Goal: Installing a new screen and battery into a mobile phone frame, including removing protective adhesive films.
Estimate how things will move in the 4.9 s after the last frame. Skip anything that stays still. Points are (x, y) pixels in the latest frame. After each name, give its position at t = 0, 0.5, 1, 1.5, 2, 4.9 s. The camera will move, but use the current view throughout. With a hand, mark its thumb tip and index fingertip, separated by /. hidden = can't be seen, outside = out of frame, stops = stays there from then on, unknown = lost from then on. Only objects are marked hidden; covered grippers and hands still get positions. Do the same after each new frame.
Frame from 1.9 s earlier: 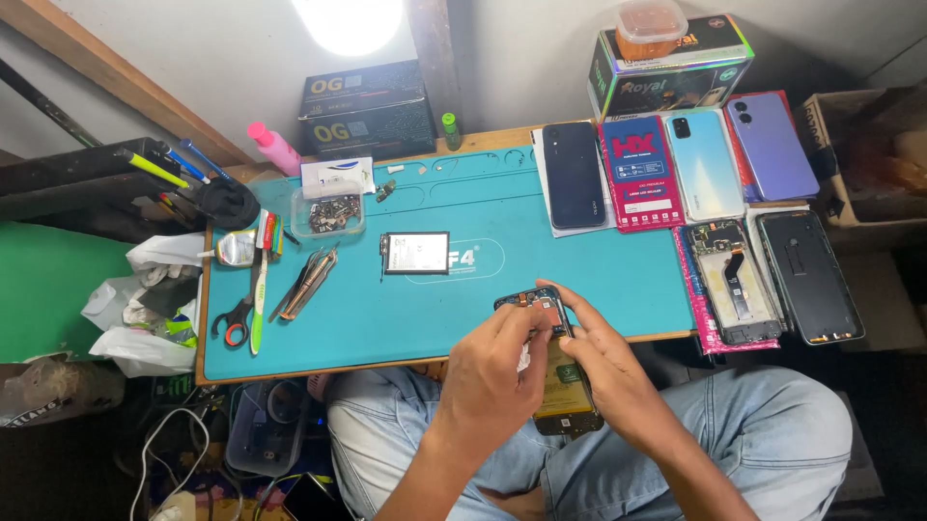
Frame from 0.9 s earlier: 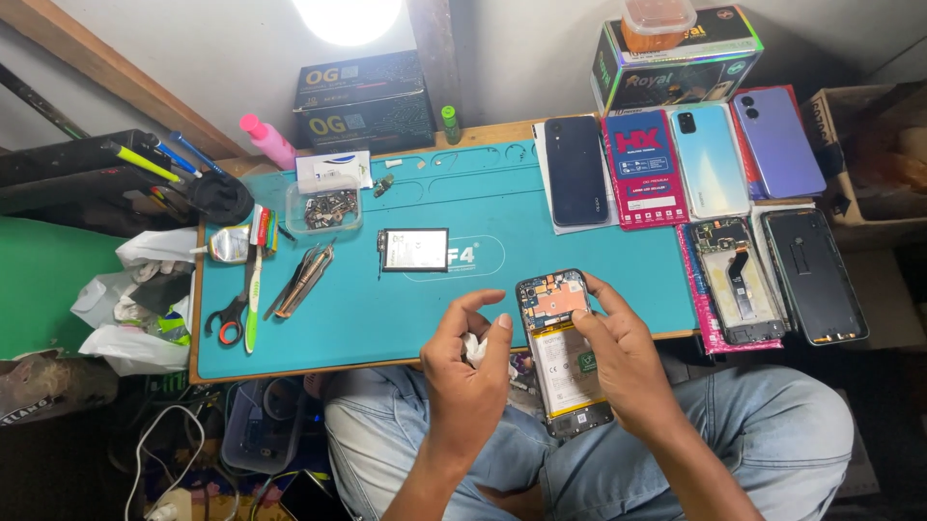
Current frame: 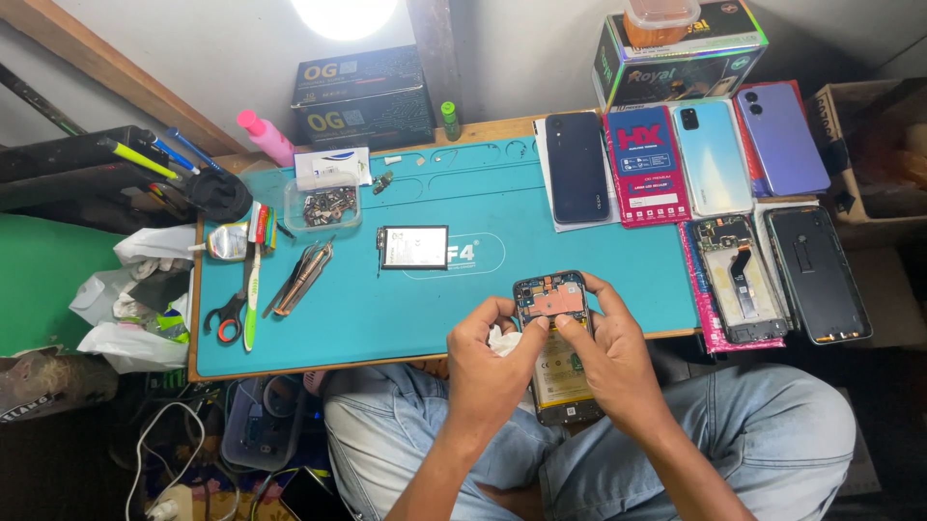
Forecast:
opened phone with exposed battery: (561, 349) (560, 347) (565, 336) (576, 298) (548, 294) hidden
crumpled white tissue: (503, 340) (503, 338) (494, 329) (513, 302) (511, 289) hidden
left hand: (541, 320)/(527, 331) (539, 315)/(527, 330) (523, 308)/(520, 305) (499, 305)/(498, 285) (472, 313)/(475, 300) unknown
right hand: (561, 314)/(561, 276) (562, 315)/(562, 279) (572, 313)/(574, 275) (580, 283)/(589, 254) (550, 281)/(563, 256) outside

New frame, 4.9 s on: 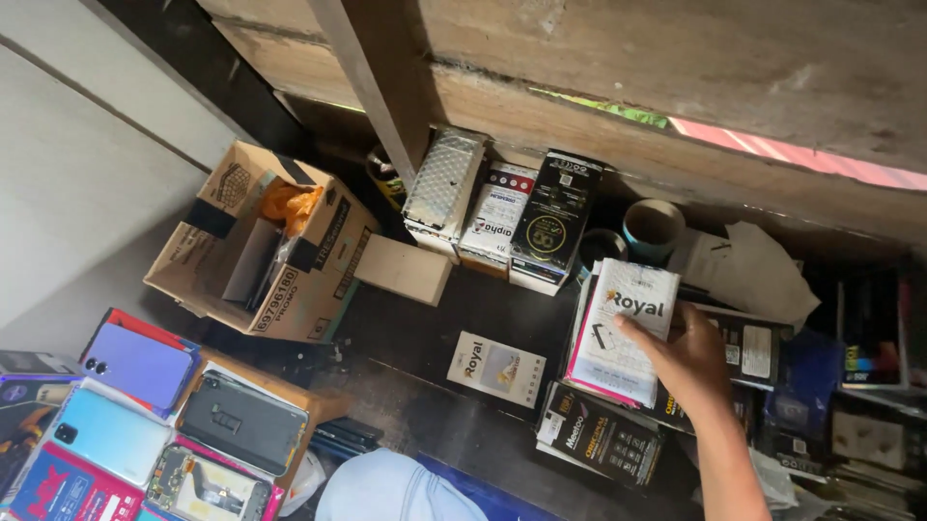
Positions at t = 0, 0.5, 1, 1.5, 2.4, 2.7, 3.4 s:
stack of white Royal packets: (626, 330) (607, 341) outside outside outside outside outside
right hand: (607, 318)/(647, 313) (599, 337)/(628, 305) outside outside outside outside outside

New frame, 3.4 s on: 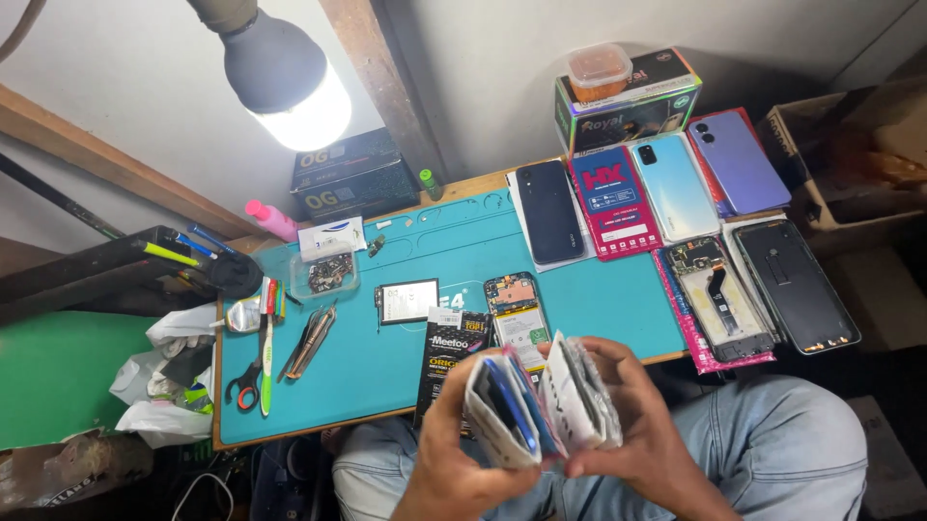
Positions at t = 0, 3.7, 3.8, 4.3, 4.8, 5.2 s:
stack of white Royal packets: (539, 402) outside hidden hidden hidden hidden
black Meetoo packet: (449, 362) (449, 362) (449, 362) (460, 370) (557, 407) (598, 421)
left hand: (545, 458)/(512, 356) (674, 448)/(669, 415) (659, 429)/(655, 414) (489, 407)/(436, 357) (543, 437)/(494, 379) (541, 425)/(563, 408)
right hand: (568, 476)/(576, 344) outside outside (566, 417)/(555, 396) (566, 393)/(572, 359) (552, 456)/(596, 364)

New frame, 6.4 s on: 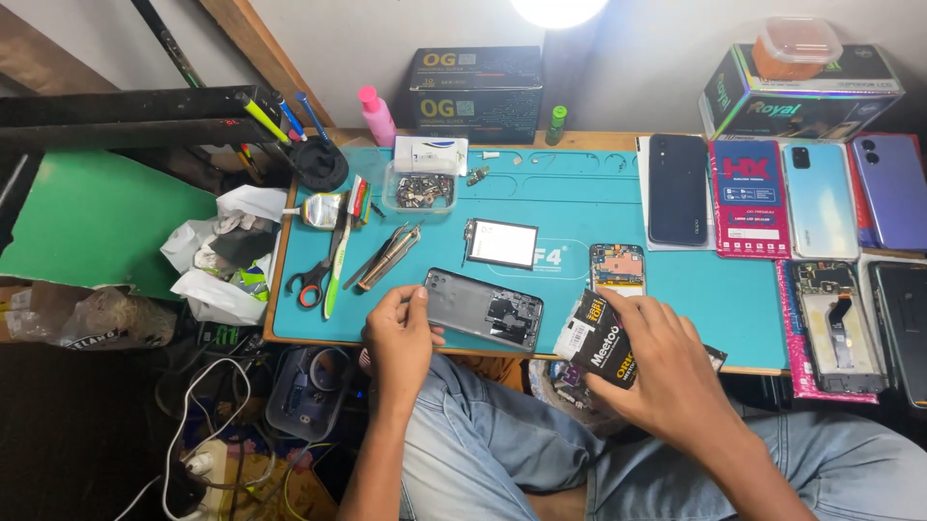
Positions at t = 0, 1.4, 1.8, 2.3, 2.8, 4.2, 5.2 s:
black Meetoo packet: (611, 342) (489, 311) (520, 328) (521, 322) (532, 323) (770, 204) (757, 198)
black phone back cover: (482, 308) (451, 294) (476, 309) stops
left hand: (420, 291)/(431, 297) (431, 294)/(456, 268) (455, 353)/(432, 291) (474, 357)/(438, 290) (476, 363)/(469, 297) (763, 290)/(768, 215) (590, 312)/(590, 308)
right hand: (588, 375)/(600, 293) (499, 336)/(514, 290) (448, 341)/(505, 337) (450, 331)/(500, 338) (475, 301)/(508, 320) (842, 416)/(863, 377) (699, 377)/(704, 341)

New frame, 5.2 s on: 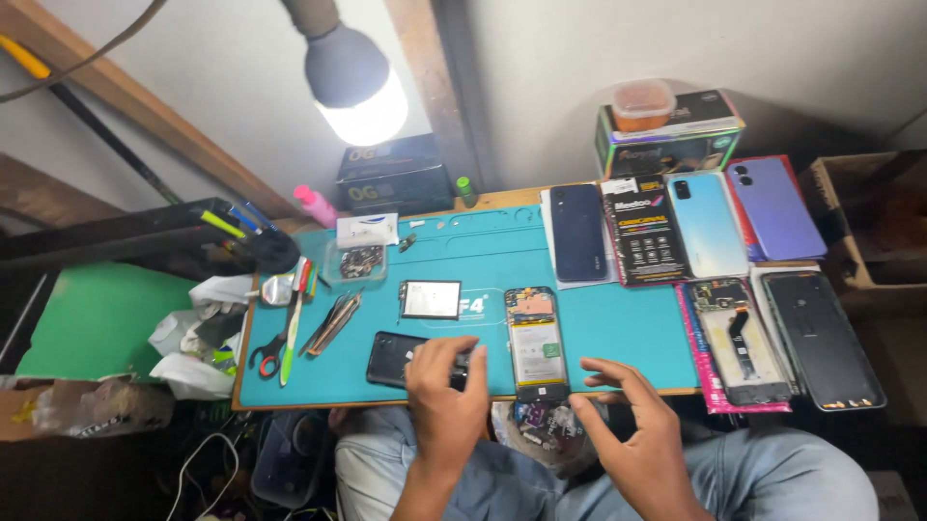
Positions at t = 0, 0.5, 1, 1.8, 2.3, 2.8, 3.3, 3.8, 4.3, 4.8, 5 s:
opened phone with exposed battery: (536, 344) (536, 344) (536, 344) (536, 344) (531, 343) (529, 336) (535, 346) (548, 378) (541, 415) (526, 427) (526, 425)
small black motherboard cover plate: (459, 370) (439, 364) (436, 366) (452, 383) (469, 377) (511, 372) (505, 383) (473, 373) (481, 373) (518, 383) (518, 383)
left hand: (480, 350)/(479, 346) (461, 373)/(427, 358) (456, 369)/(416, 355) (435, 384)/(426, 350) (452, 369)/(460, 380) (494, 360)/(497, 381) (486, 368)/(485, 392) (454, 369)/(457, 370) (452, 376)/(457, 363) (491, 388)/(495, 376) (492, 386)/(493, 376)
right hand: (578, 399)/(581, 365) (528, 408)/(528, 372) (504, 394)/(508, 362) (465, 378)/(463, 373) (549, 345)/(544, 327) (553, 355)/(562, 328) (545, 361)/(555, 333) (568, 351)/(566, 346) (558, 374)/(553, 378) (556, 384)/(534, 377) (544, 380)/(526, 373)

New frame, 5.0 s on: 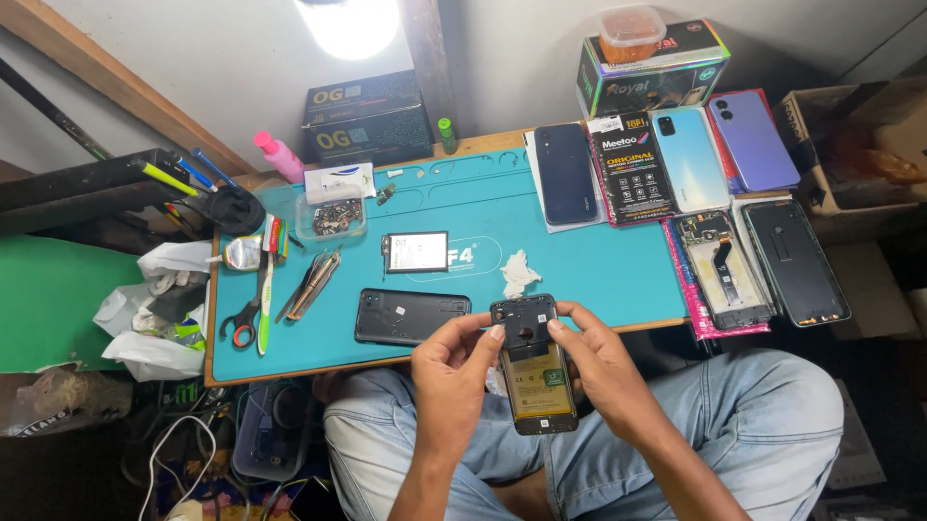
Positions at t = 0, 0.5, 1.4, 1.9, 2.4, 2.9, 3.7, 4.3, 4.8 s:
opened phone with exposed battery: (536, 365) (535, 366) (537, 386) (538, 388) (540, 365) (534, 378) (538, 380) (537, 374) (537, 366)
left hand: (500, 330)/(499, 320) (492, 329)/(495, 313) (519, 321)/(524, 328) (521, 320)/(525, 330) (513, 328)/(520, 326) (510, 319)/(516, 323) (517, 325)/(526, 326) (499, 321)/(514, 307) (506, 336)/(512, 325)
right hand: (552, 319)/(530, 315) (549, 317)/(530, 316) (530, 340)/(508, 349) (532, 340)/(511, 351) (545, 328)/(525, 315) (532, 348)/(513, 337) (531, 350)/(507, 339) (550, 339)/(523, 329) (554, 334)/(528, 328)

